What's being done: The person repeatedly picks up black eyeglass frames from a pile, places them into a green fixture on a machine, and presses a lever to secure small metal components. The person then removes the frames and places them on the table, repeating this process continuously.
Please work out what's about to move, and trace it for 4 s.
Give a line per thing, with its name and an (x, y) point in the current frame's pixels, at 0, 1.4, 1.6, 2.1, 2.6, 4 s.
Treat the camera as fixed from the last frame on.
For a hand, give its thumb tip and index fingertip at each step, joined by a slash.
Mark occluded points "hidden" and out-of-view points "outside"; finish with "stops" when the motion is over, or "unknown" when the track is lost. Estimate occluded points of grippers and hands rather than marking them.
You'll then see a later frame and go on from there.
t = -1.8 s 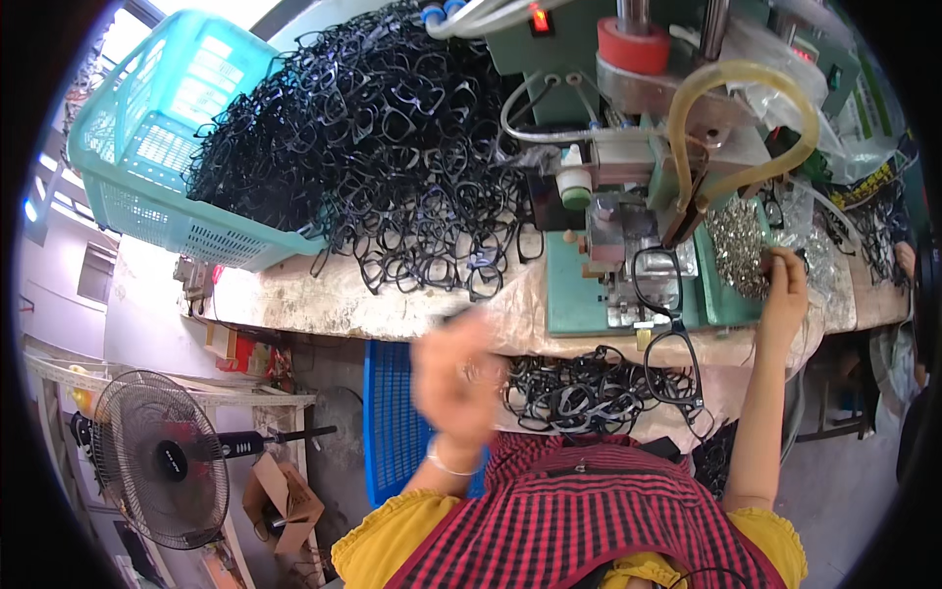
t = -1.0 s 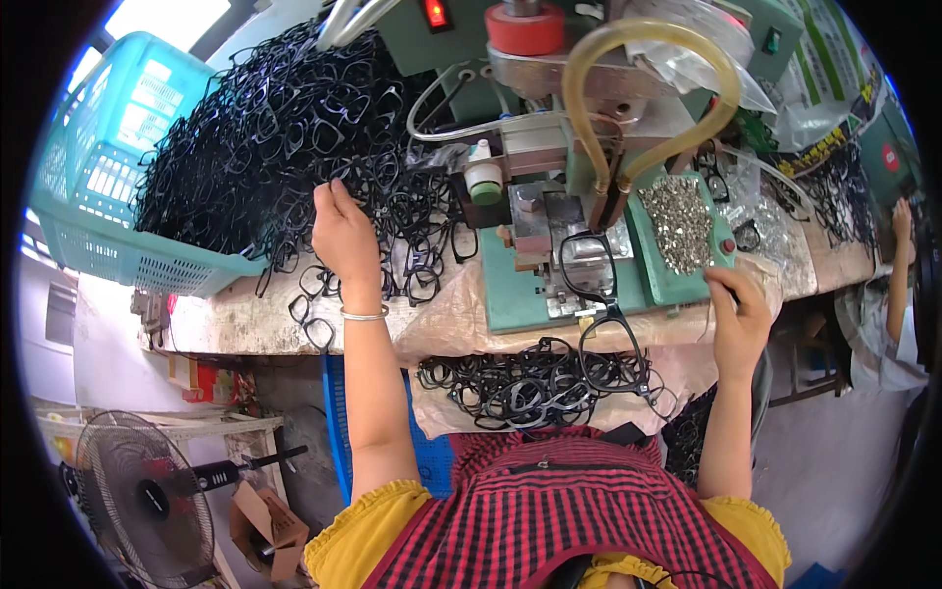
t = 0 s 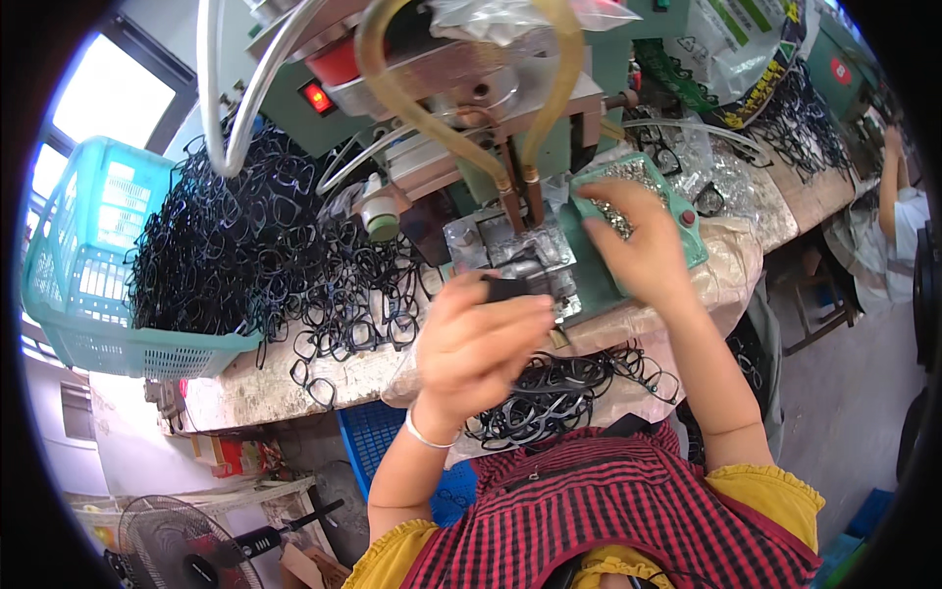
black eyeglass frame: (524, 292) (549, 322) (549, 322) (549, 322) hidden hidden
black eyeglass frame: hidden hidden (370, 304) (355, 289) (560, 316) (573, 317)
left hand: (537, 339)/(545, 316) (336, 279)/(341, 286) (373, 295)/(376, 301) (347, 302)/(353, 284) (563, 338)/(571, 320) (330, 302)/(321, 304)
right hand: (598, 225)/(591, 197) (633, 184)/(632, 173) (634, 229)/(633, 217) (540, 237)/(554, 192) (640, 227)/(644, 212) (651, 246)/(642, 229)

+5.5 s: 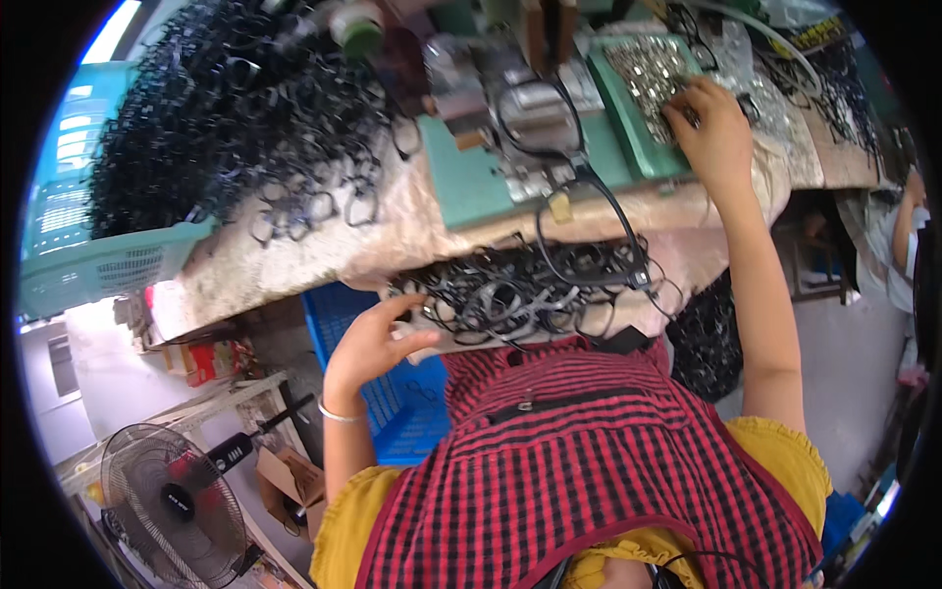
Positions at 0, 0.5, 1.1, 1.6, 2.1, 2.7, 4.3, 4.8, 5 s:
bunch of black eyeglass frames: (518, 290) (671, 292) hidden hidden hidden hidden hidden hidden hidden
black eyeglass frame: hidden hidden hidden (257, 131) (253, 66) (541, 184) (549, 183) (549, 183) hidden
black eyeglass frame: hidden hidden hidden hidden hidden hidden (310, 165) (549, 150) (559, 170)
left hand: (431, 342)/(420, 295) (638, 316)/(635, 251) (314, 165)/(308, 162) (253, 117)/(262, 120) (285, 47)/(285, 28) (550, 204)/(566, 182) (285, 155)/(296, 155) (522, 190)/(537, 179) (555, 203)/(570, 182)
right hand: (675, 108)/(679, 100) (676, 92)/(682, 83) (639, 96)/(635, 81) (543, 71)/(552, 42) (536, 63)/outside (626, 73)/(631, 64) (559, 69)/(576, 28) (632, 94)/(624, 61) (659, 104)/(661, 90)

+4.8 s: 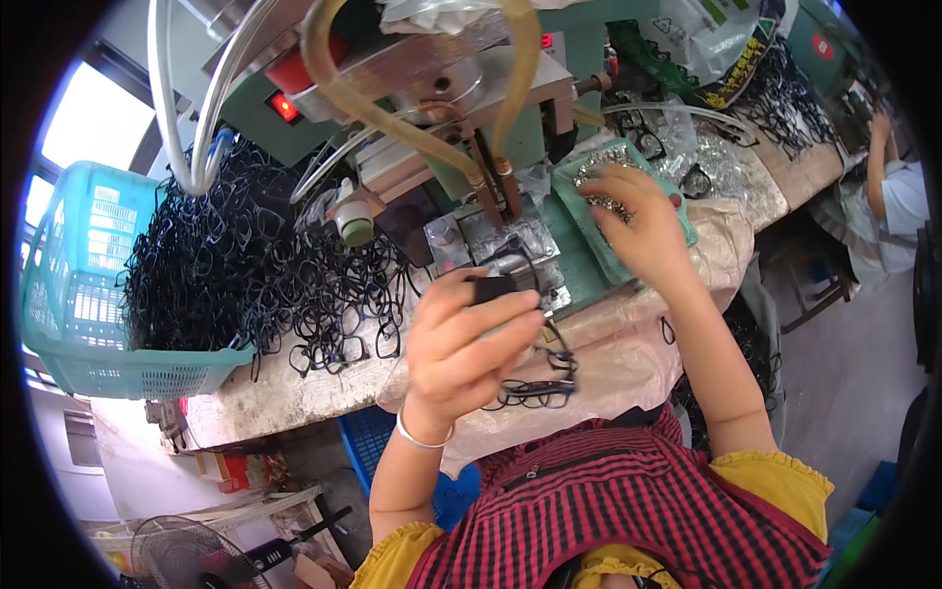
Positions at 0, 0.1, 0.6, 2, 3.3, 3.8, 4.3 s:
black eyeglass frame: hidden hidden hidden (327, 307) (540, 313) stops
left hand: (516, 330)/(524, 322) (542, 331)/(549, 317) (459, 387)/(457, 377) (331, 317)/(331, 297) (401, 238)/(336, 215) (330, 293)/(325, 288) (356, 291)/(361, 290)
right hand: (595, 220)/(585, 194) (624, 214)/(624, 200) (637, 194)/(639, 191) (524, 228)/(534, 190) (619, 189)/(617, 179) (635, 220)/(636, 210) (535, 225)/(547, 195)

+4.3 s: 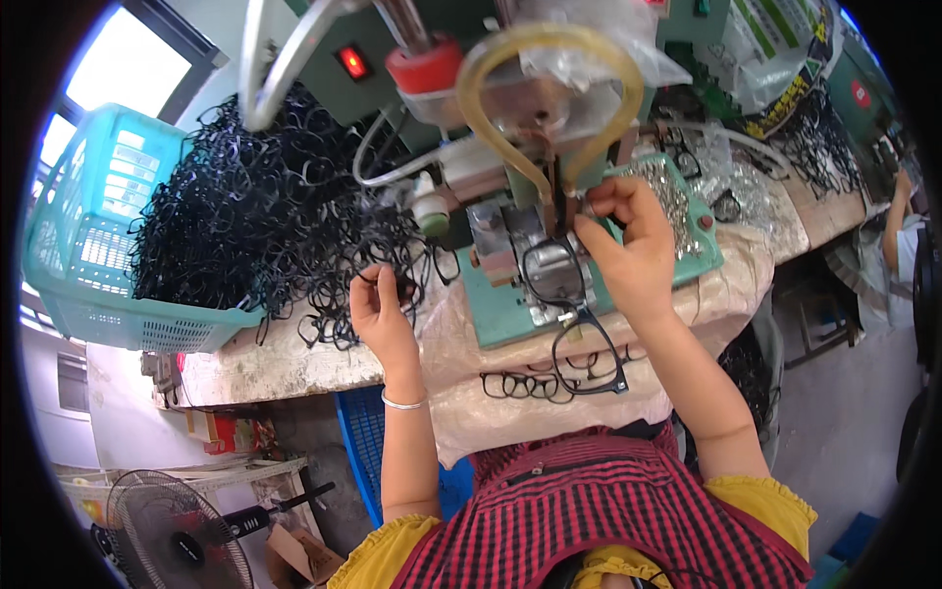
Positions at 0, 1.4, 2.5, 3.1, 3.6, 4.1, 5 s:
black eyeglass frame: (377, 277) (573, 316) (573, 316) hidden hidden hidden hidden
black eyeglass frame: hidden hidden (429, 290) (574, 309) stops
left hand: (382, 267)/(387, 267) (296, 312)/(291, 304) (377, 282)/(401, 289) (575, 289)/(593, 313) (544, 321)/(561, 331) (412, 199)/(342, 173) (323, 295)/(339, 309)
right hand: (578, 225)/(592, 197) (681, 216)/(678, 206) (576, 224)/(589, 184) (641, 221)/(640, 198) (694, 213)/(694, 207) (662, 179)/(660, 168) (579, 220)/(595, 183)

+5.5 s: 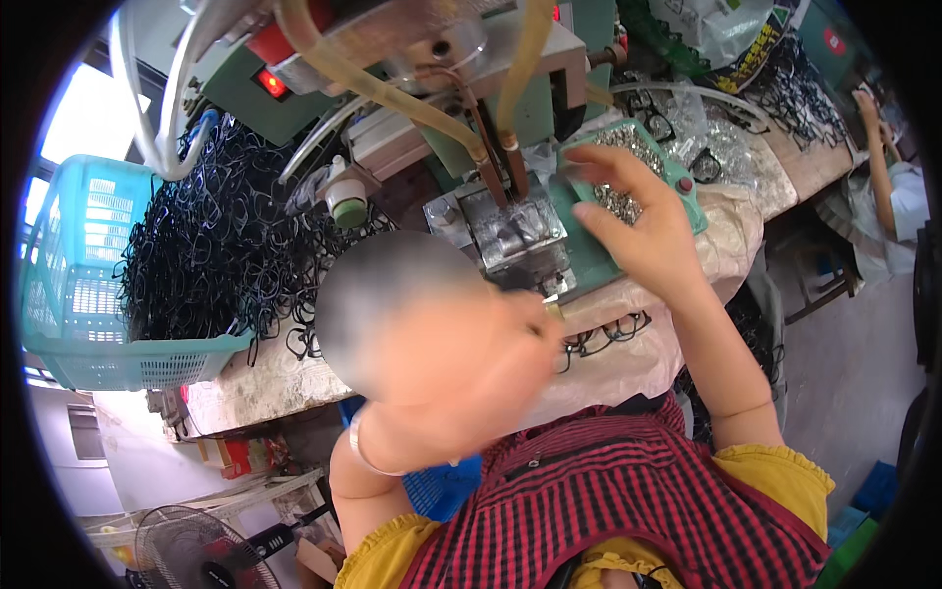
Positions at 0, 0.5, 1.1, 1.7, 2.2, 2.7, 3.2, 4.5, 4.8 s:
black eyeglass frame: (406, 302) (537, 283) (549, 300) (549, 300) (549, 300) (549, 300) hidden hidden hidden
black eyeglass frame: hidden hidden hidden hidden (389, 319) (353, 253) (343, 250) (337, 252) (347, 256)
left hand: (523, 315)/(499, 350) (591, 337)/(590, 327) (389, 212)/(313, 188) (363, 324)/(362, 337) (341, 302)/(382, 320) (286, 219)/(353, 246) (281, 197)/(342, 236) (288, 209)/(343, 249) (324, 200)/(343, 261)
right hand: (590, 210)/(588, 166) (612, 197)/(614, 187) (606, 169)/(606, 161) (644, 213)/(641, 199) (545, 200)/(551, 167) (516, 205)/(525, 158) (518, 210)/(530, 162) (520, 215)/(535, 156) (525, 213)/(542, 160)

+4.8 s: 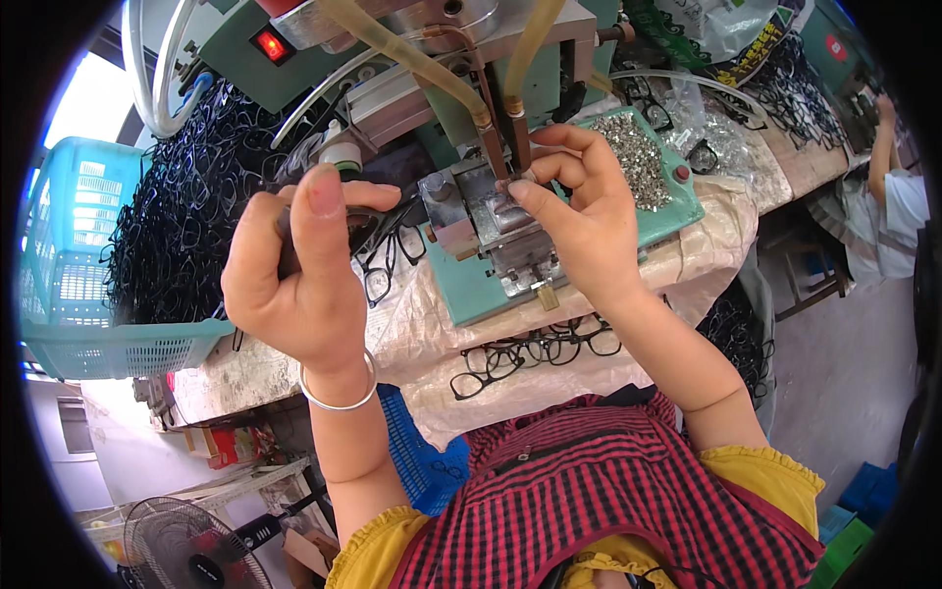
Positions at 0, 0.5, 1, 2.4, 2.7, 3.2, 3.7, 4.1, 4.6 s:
black eyeglass frame: (336, 228) (537, 286) (543, 271) (541, 280) (541, 280) (541, 280) hidden hidden hidden
black eyeglass frame: hidden hidden hidden (350, 253) (370, 264) (497, 265) (563, 268) (571, 270) (571, 270)
left hand: (314, 165)/(331, 233) (591, 371)/(517, 359) (619, 342)/(560, 335) (320, 243)/(321, 243) (329, 274)/(336, 263) (507, 289)/(507, 275) (550, 311)/(551, 288) (283, 279)/(279, 272) (322, 241)/(317, 247)
right hand: (520, 192)/(539, 139) (636, 226)/(641, 187) (614, 176)/(616, 169) (566, 173)/(565, 148) (536, 187)/(546, 144) (582, 187)/(575, 155) (599, 154)/(598, 144) (621, 161)/(619, 149) (691, 220)/(692, 209)

